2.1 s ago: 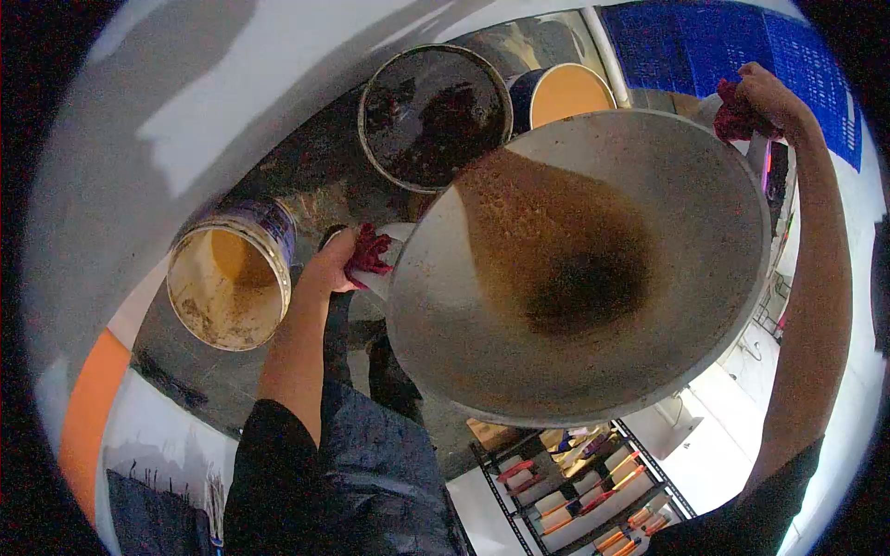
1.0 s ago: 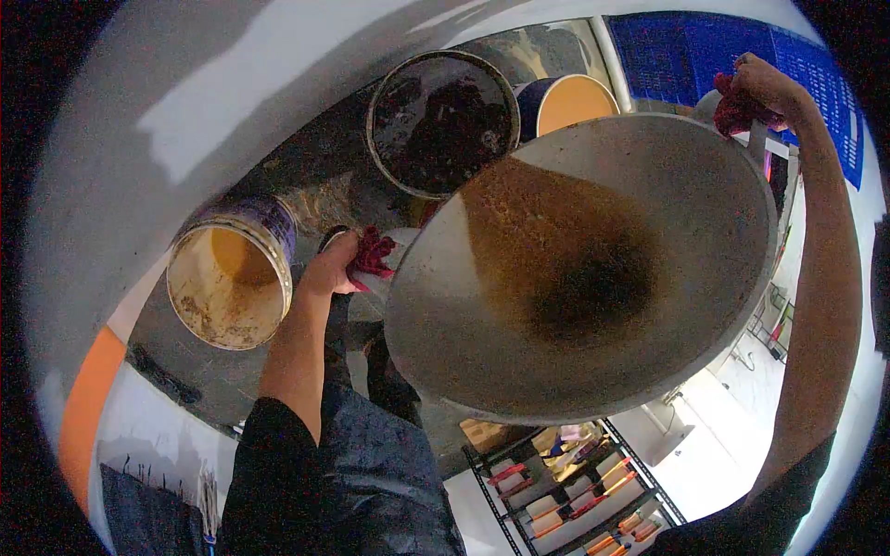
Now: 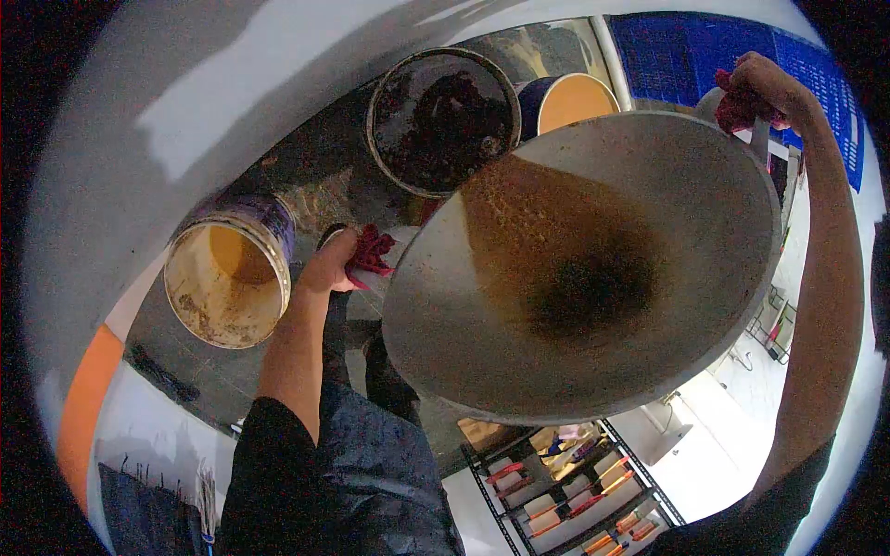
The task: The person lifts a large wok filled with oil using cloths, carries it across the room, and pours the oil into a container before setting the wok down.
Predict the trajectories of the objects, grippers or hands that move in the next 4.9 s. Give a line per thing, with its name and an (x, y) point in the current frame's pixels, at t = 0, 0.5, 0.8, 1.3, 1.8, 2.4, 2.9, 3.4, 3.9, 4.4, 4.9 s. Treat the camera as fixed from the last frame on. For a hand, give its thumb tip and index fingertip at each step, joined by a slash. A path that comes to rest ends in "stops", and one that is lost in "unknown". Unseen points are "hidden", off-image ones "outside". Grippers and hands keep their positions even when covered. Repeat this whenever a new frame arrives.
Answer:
large metal wok: (581, 267) (582, 266) (593, 283) (588, 334) (569, 320) (569, 312) stops
dark red cloth: (369, 253) (370, 252) (387, 262) (406, 315) (399, 306) stops
dark red cloth: (741, 106) (744, 109) (754, 132) (738, 224) (701, 217) (696, 195) (696, 196) (695, 199) (693, 197) (691, 189) (690, 189)
left hand: (367, 233)/(386, 237) (363, 230)/(382, 242) (388, 239)/(406, 250) (407, 294)/(422, 302) (398, 286)/(410, 297) (399, 295)/(407, 302) stops
right hand: (732, 77)/(751, 100) (751, 76)/(730, 81) (762, 104)/(741, 106) (754, 208)/(746, 204) (714, 198)/(701, 200) (713, 170)/(694, 172) (715, 174)/(698, 174) (717, 179)/(698, 177) (712, 178)/(697, 174) stops

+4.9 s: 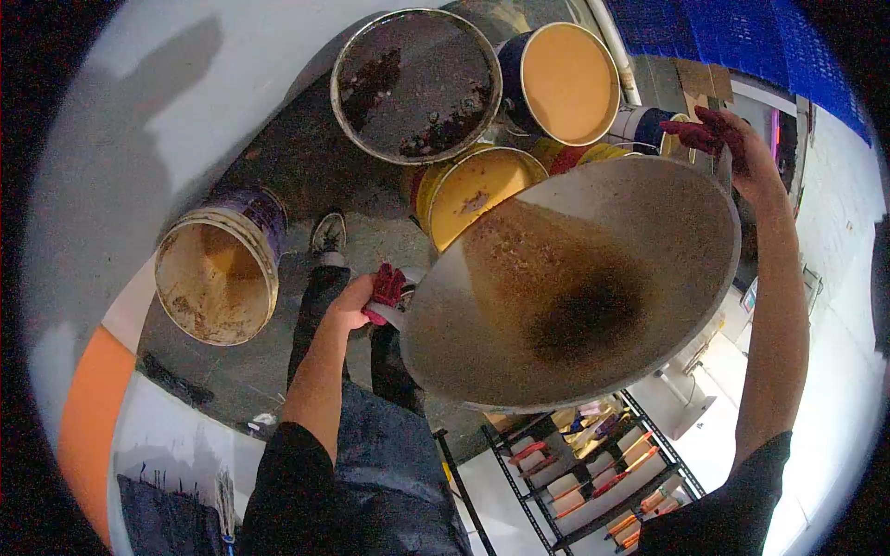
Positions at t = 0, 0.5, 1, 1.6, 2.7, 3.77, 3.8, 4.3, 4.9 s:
large metal wok: (570, 282) (570, 281) (569, 280) (568, 280) (570, 289) (585, 302) (585, 301) (581, 289) (560, 274)
dark red cloth: (705, 132) (703, 129) (702, 128) (701, 127) (705, 145) (715, 174) (715, 174) (714, 165) (694, 325)
right hand: (724, 113)/(704, 109) (718, 109)/(701, 106) (721, 107)/(702, 106) (719, 107)/(699, 106) (725, 126)/(702, 124) (745, 160)/(721, 152) (746, 159)/(722, 151) (748, 172)/(730, 160) (712, 320)/(708, 300)

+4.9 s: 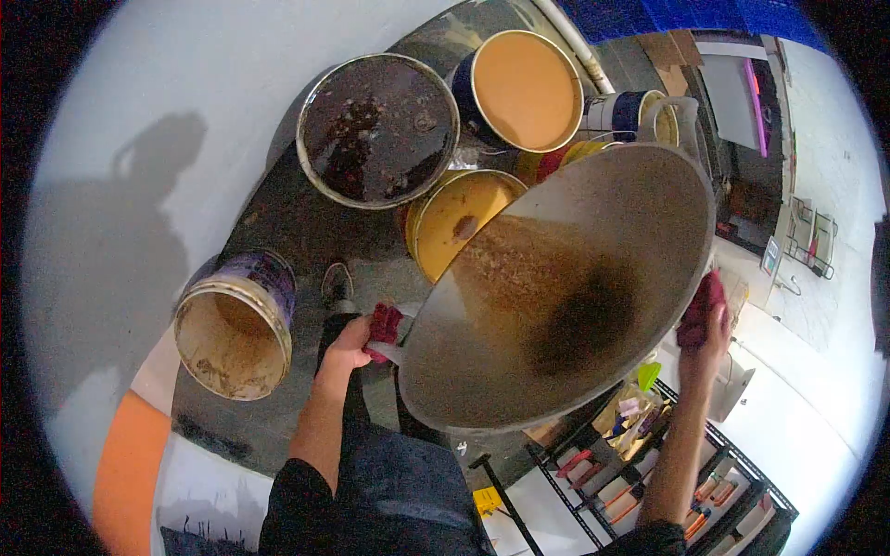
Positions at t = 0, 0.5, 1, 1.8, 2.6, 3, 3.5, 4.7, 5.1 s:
large metal wok: (556, 286) (544, 274) (478, 261) (433, 213) (432, 201) (417, 184) (436, 158) (407, 150) (407, 152)
dark red cloth: (382, 328) (382, 324) (362, 303) (335, 325) (349, 316) (348, 306) (340, 301) (340, 287) (341, 282)
dark red cloth: (701, 311) (582, 344) (404, 169) (297, 119) (306, 107) (305, 83) (452, 12) (524, 371) (516, 369)
left hand: (382, 315)/(391, 317) (379, 315)/(387, 320) (349, 297)/(361, 300) (333, 333)/(325, 320) (355, 319)/(340, 307) (354, 308)/(339, 296) (346, 304)/(329, 289) (341, 288)/(328, 273) (342, 285)/(328, 270)
right hand: (719, 302)/(713, 281) (632, 407)/(613, 376) (446, 171)/(389, 156) (332, 122)/(296, 127) (334, 115)/(313, 114) (319, 84)/(306, 78) (454, 21)/outside (531, 377)/(542, 364) (523, 375)/(532, 364)

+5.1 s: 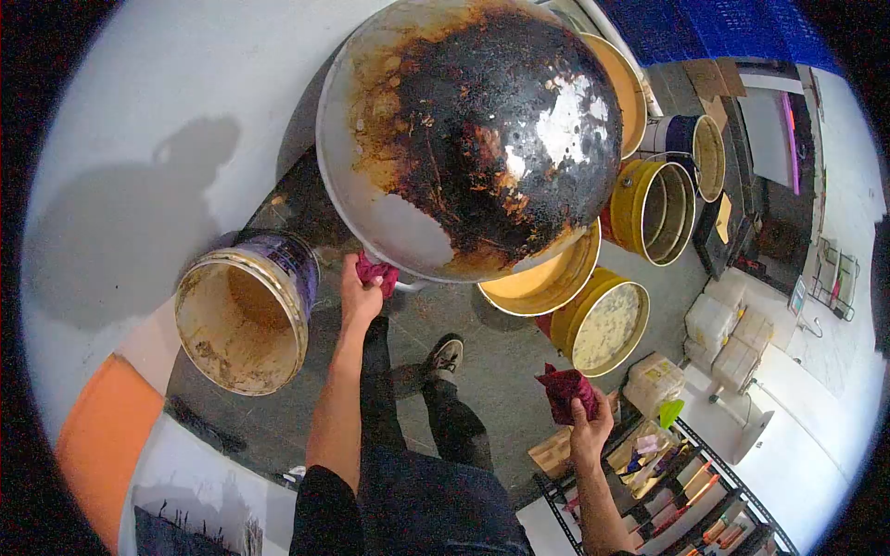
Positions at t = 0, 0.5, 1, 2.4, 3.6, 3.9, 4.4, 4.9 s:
large metal wok: (469, 136) (476, 137) (481, 142) (494, 147) (478, 149) (477, 150) (472, 177) (466, 171)
dark red cloth: (375, 274) (382, 271) (382, 269) (400, 275) (371, 264) (369, 267) (339, 295) (342, 291)
dark red cloth: (567, 393) (566, 395) (567, 403) (547, 399) (544, 409) (546, 400) (535, 390) (543, 352)
left hand: (376, 277)/(363, 258) (381, 271)/(368, 251) (384, 271)/(371, 249) (399, 278)/(388, 256) (376, 265)/(365, 245) (370, 268)/(362, 246) (347, 296)/(330, 269) (345, 294)/(336, 268)
right hand: (576, 400)/(585, 388) (573, 404)/(584, 390) (574, 409)/(583, 399) (553, 404)/(560, 393) (548, 414)/(553, 406) (550, 406)/(557, 397) (538, 395)/(543, 386) (546, 356)/(552, 347)

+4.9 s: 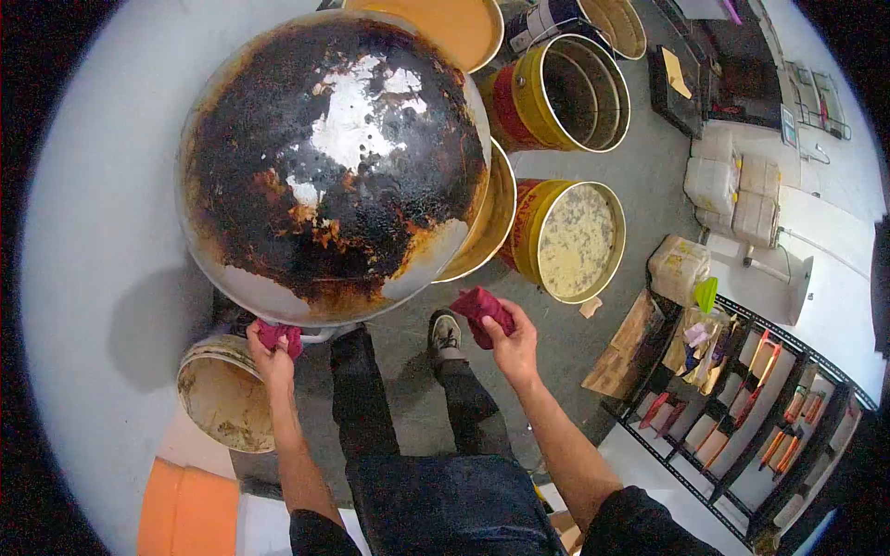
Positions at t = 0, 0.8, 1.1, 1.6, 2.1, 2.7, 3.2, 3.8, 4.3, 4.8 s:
large metal wok: (334, 168) (307, 164) (289, 169) (276, 179) (281, 184) (443, 182) (466, 198) (466, 198) (462, 191) (489, 197)
dark red cloth: (280, 338) (256, 355) (241, 370) (230, 399) (247, 437) (298, 470) (314, 472) (300, 463) (278, 431) (294, 424)
dark red cloth: (483, 314) (489, 330) (505, 319) (506, 327) (550, 367) (490, 456) (473, 475) (473, 477) (485, 463) (499, 457)
left hand: (283, 338)/(264, 321) (262, 357)/(238, 339) (247, 370)/(220, 356) (237, 403)/(201, 386) (250, 443)/(217, 430) (323, 488)/(288, 478) (344, 490)/(307, 482) (328, 486)/(294, 477) (303, 452)/(274, 442) (317, 447)/(291, 440)
right hand: (485, 319)/(493, 303) (491, 336)/(498, 319) (508, 326)/(515, 310) (511, 333)/(517, 315) (556, 374)/(565, 351) (510, 461)/(512, 435) (493, 483)/(494, 457) (491, 482)/(492, 459) (502, 468)/(506, 445) (518, 460)/(522, 441)

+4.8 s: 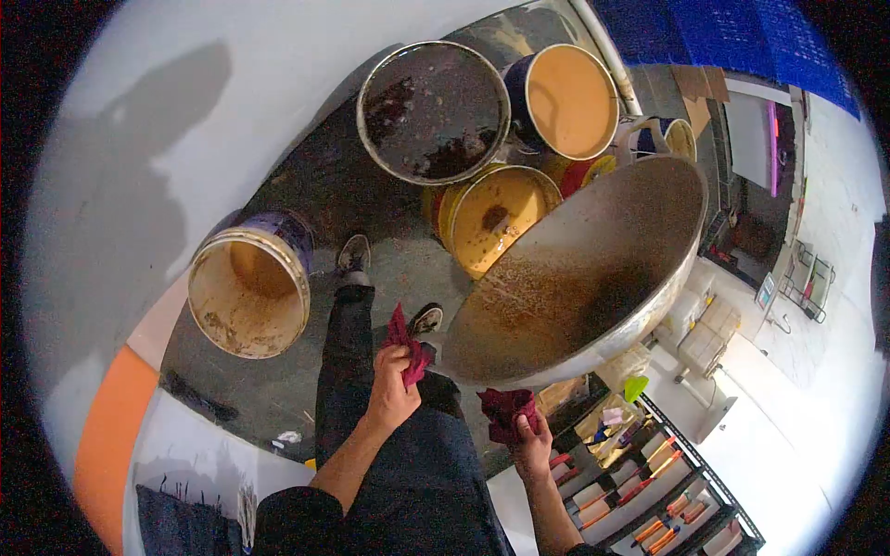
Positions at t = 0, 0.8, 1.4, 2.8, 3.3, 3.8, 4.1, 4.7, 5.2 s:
large metal wok: (580, 275) (589, 286) (587, 285) (545, 268) (534, 260) (534, 260) (534, 260) hidden hidden
dark red cloth: (407, 350) (420, 367) (434, 380) (462, 373) (457, 436) outside outside hidden hidden
dark red cloth: (508, 413) (445, 410) (450, 409) (473, 389) (482, 438) (521, 529) outside hidden hidden
left hand: (411, 371)/(409, 361) (424, 385)/(419, 370) (437, 397)/(433, 387) (466, 400)/(480, 388) (458, 440)/(447, 422) outside outside unknown
right hand: (522, 416)/(523, 407) (463, 410)/(455, 397) (439, 411)/(450, 390) (475, 386)/(470, 376) (500, 431)/(488, 421) (518, 521)/(507, 519) (375, 532)/(375, 529) unknown

